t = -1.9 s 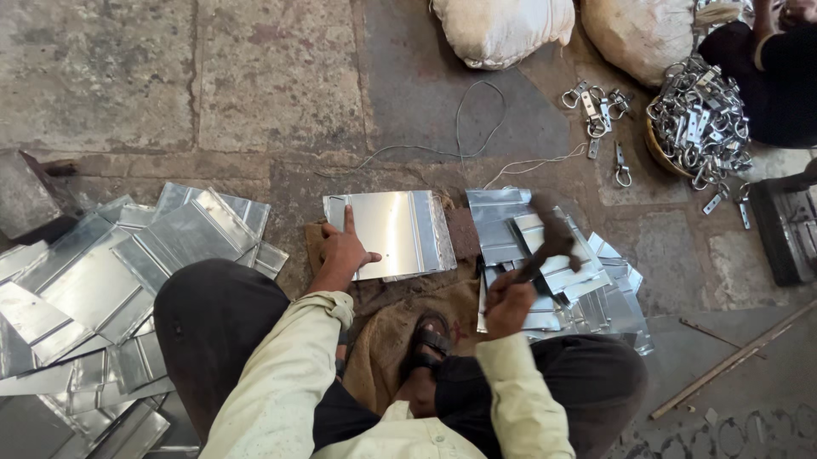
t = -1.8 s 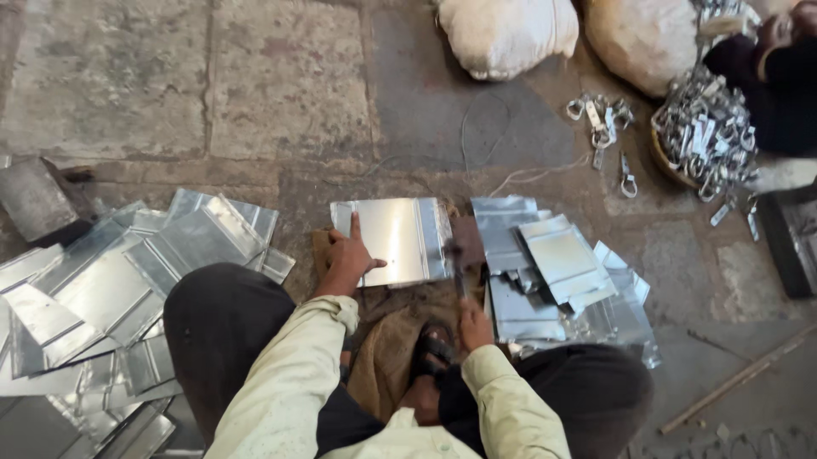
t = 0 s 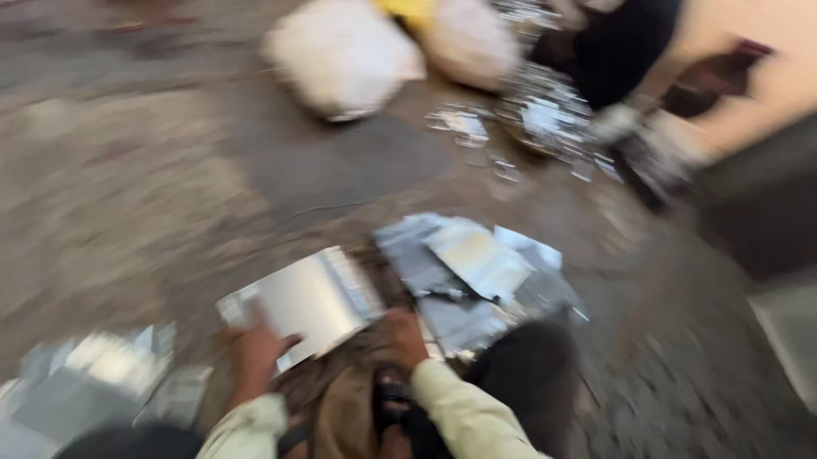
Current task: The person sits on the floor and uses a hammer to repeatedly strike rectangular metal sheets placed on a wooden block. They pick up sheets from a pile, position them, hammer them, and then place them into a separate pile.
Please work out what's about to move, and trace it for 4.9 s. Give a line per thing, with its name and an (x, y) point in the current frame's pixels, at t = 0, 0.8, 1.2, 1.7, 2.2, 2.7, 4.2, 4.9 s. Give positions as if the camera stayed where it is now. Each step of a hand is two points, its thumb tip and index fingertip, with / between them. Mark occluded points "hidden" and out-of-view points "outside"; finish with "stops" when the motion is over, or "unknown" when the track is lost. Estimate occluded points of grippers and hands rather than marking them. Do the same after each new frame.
ball-peen hammer: (393, 303) (382, 311) (401, 267) (364, 270) (392, 292) (403, 298) (405, 303) (385, 322)
ribbed rectangular metal sheet: (301, 307) (301, 307) (310, 311) (311, 313) (314, 308) (312, 309) (338, 300) (304, 264)
left hand: (304, 338)/(251, 300) (302, 343)/(258, 293) (310, 347)/(269, 296) (314, 347)/(270, 298) (315, 339)/(270, 292) (313, 338)/(265, 294) (307, 302)/(273, 306) (288, 271)/(257, 284)
right hand: (390, 321)/(391, 310) (383, 332)/(390, 319) (400, 298)/(401, 284) (375, 282)/(379, 270) (396, 310)/(399, 297) (411, 319)/(414, 305) (411, 328)/(417, 314) (392, 347)/(393, 346)

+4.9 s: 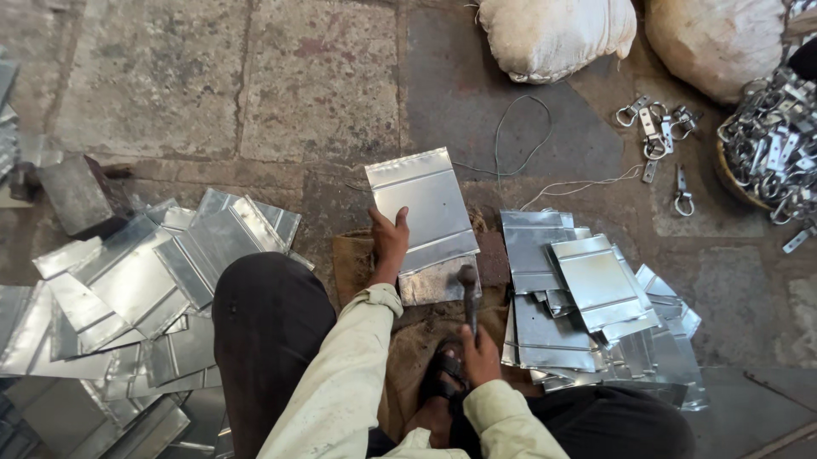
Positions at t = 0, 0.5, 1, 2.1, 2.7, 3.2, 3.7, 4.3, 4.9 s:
ball-peen hammer: (470, 301) (666, 371) (589, 270) (510, 271) (502, 270) (481, 272) (513, 259) (551, 291) (470, 292)
ribbed rectangular metal sheet: (421, 209) (426, 205) (429, 211) (419, 212) (416, 216) (406, 220) (413, 223) (426, 218) (425, 222)
left hand: (406, 209)/(375, 207) (410, 207)/(384, 203) (412, 211)/(382, 207) (402, 213)/(372, 207) (397, 218)/(363, 213) (392, 225)/(362, 221) (399, 225)/(364, 222) (407, 223)/(374, 219) (406, 224)/(379, 221)
right hand: (466, 327)/(466, 326) (563, 341)/(536, 336) (549, 326)/(541, 319) (514, 303)/(524, 301) (521, 303)/(516, 310) (488, 303)/(488, 315) (514, 290)/(507, 306) (524, 310)/(508, 313) (489, 315)/(485, 325)

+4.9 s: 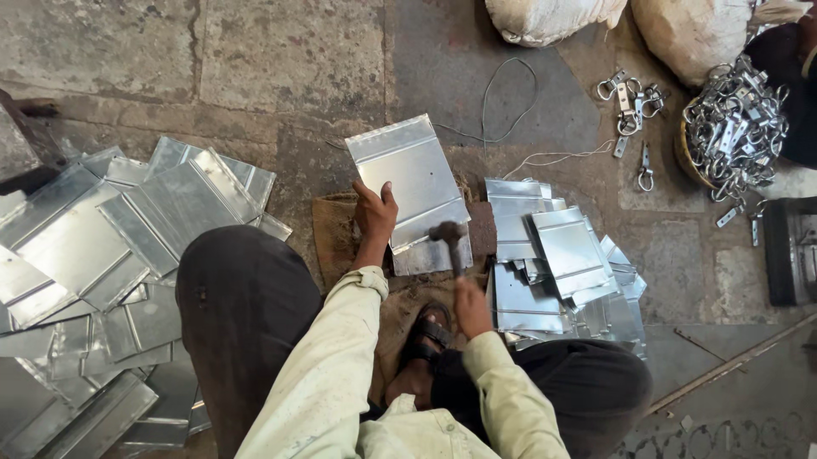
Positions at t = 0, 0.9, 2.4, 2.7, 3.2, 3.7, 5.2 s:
ball-peen hammer: (453, 255) (488, 260) (480, 265) (464, 247) (462, 247) (485, 238) (461, 255)
ribbed rectangular metal sheet: (408, 182) (404, 180) (410, 181) (399, 176) (402, 181) (392, 186) (391, 231)
left hand: (389, 184)/(359, 180) (385, 181)/(356, 178) (388, 181)/(357, 175) (382, 178)/(352, 175) (384, 183)/(351, 180) (372, 192)/(335, 191) (422, 244)/(416, 203)
right hand: (472, 277)/(467, 287) (485, 281)/(476, 284) (452, 295)/(449, 292) (461, 282)/(455, 299) (468, 277)/(464, 289) (483, 264)/(476, 274) (455, 284)/(468, 269)

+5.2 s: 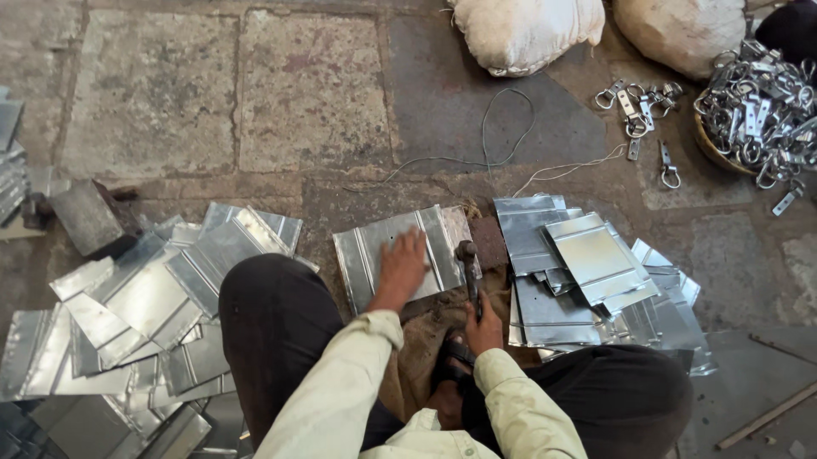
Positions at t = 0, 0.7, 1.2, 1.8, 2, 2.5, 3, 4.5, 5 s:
ball-peen hammer: (471, 275) (471, 274) (490, 242) (488, 228) (459, 236) (479, 243) (456, 243) (474, 251) (458, 264)
ribbed rectangular metal sheet: (397, 259) (398, 252) (344, 221) (331, 228) (330, 228) (335, 232) (337, 233) (345, 235) (335, 232)
left hand: (427, 267)/(417, 231) (372, 266)/(331, 228) (372, 284)/(360, 226) (373, 282)/(358, 226) (372, 279)/(357, 223) (375, 276)/(357, 221) (376, 268)/(353, 217) (374, 256)/(348, 212) (373, 262)/(348, 217)
right hand: (469, 303)/(481, 288) (468, 298)/(469, 303) (491, 271)/(480, 286) (480, 257)/(479, 260) (465, 260)/(470, 267) (471, 274)/(472, 280) (462, 267)/(466, 276) (474, 284)/(476, 290) (463, 291)/(467, 297)

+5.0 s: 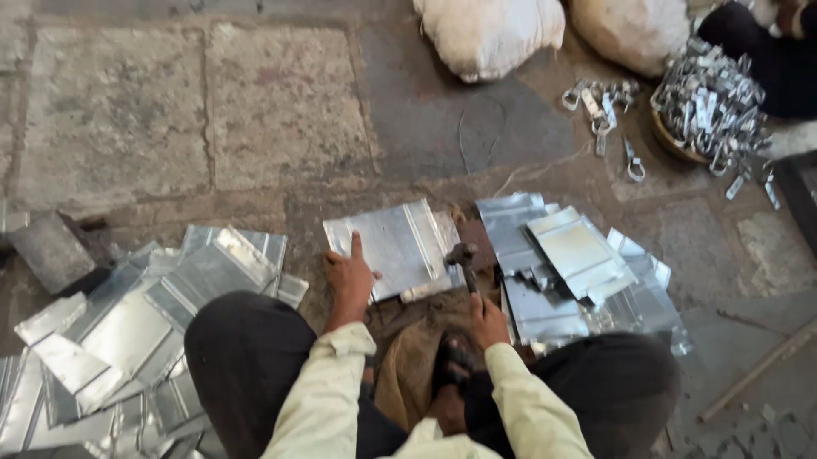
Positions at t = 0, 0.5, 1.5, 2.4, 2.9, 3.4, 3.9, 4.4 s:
ball-peen hammer: (467, 272) (466, 229) (493, 276) (576, 348) (576, 348) (576, 348) (475, 270) (489, 261)
ribbed rectangular metal sheet: (387, 250) (392, 255) (448, 264) (556, 318) (556, 318) (556, 318) (529, 258) (487, 251)
left hand: (382, 275)/(355, 231) (386, 283)/(364, 235) (393, 260)/(375, 235) (404, 257)/(383, 241) (403, 240)/(384, 225) (428, 225)/(411, 205) (416, 247)/(391, 230) (403, 243)/(378, 234)
right hand: (474, 298)/(478, 303) (465, 254)/(467, 261) (482, 301)/(491, 313) outside unknown

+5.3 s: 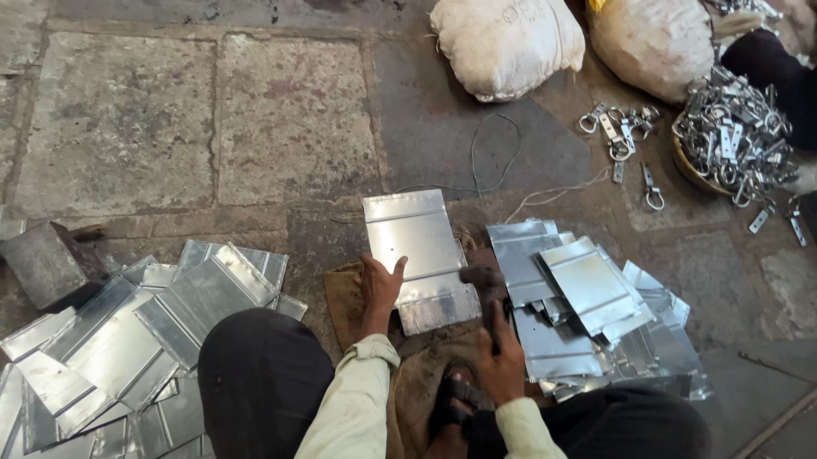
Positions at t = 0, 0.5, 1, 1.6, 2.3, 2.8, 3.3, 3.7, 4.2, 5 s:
ball-peen hammer: (486, 298) (512, 294) (487, 305) (478, 305) (485, 296) (448, 312) (453, 300) (433, 317) (459, 308) (463, 298)
ribbed rectangular metal sheet: (415, 247) (411, 241) (401, 247) (394, 253) (388, 249) (385, 254) (371, 252) (377, 255) (386, 268) (298, 248)
left hand: (406, 260)/(372, 257) (403, 260)/(363, 252) (404, 260)/(371, 254) (407, 258)/(372, 252) (410, 260)/(380, 257) (413, 261)/(387, 261) (411, 258)/(390, 260) (403, 256)/(393, 258) (404, 256)/(385, 252) (293, 271)/(269, 280)
right hand: (483, 333)/(498, 304) (501, 327)/(522, 301) (479, 340)/(492, 311) (479, 337)/(486, 306) (488, 338)/(500, 309) (468, 342)/(472, 309) (464, 338)/(467, 305) (456, 352)/(456, 316) (469, 333)/(475, 304) (455, 329)/(471, 305)

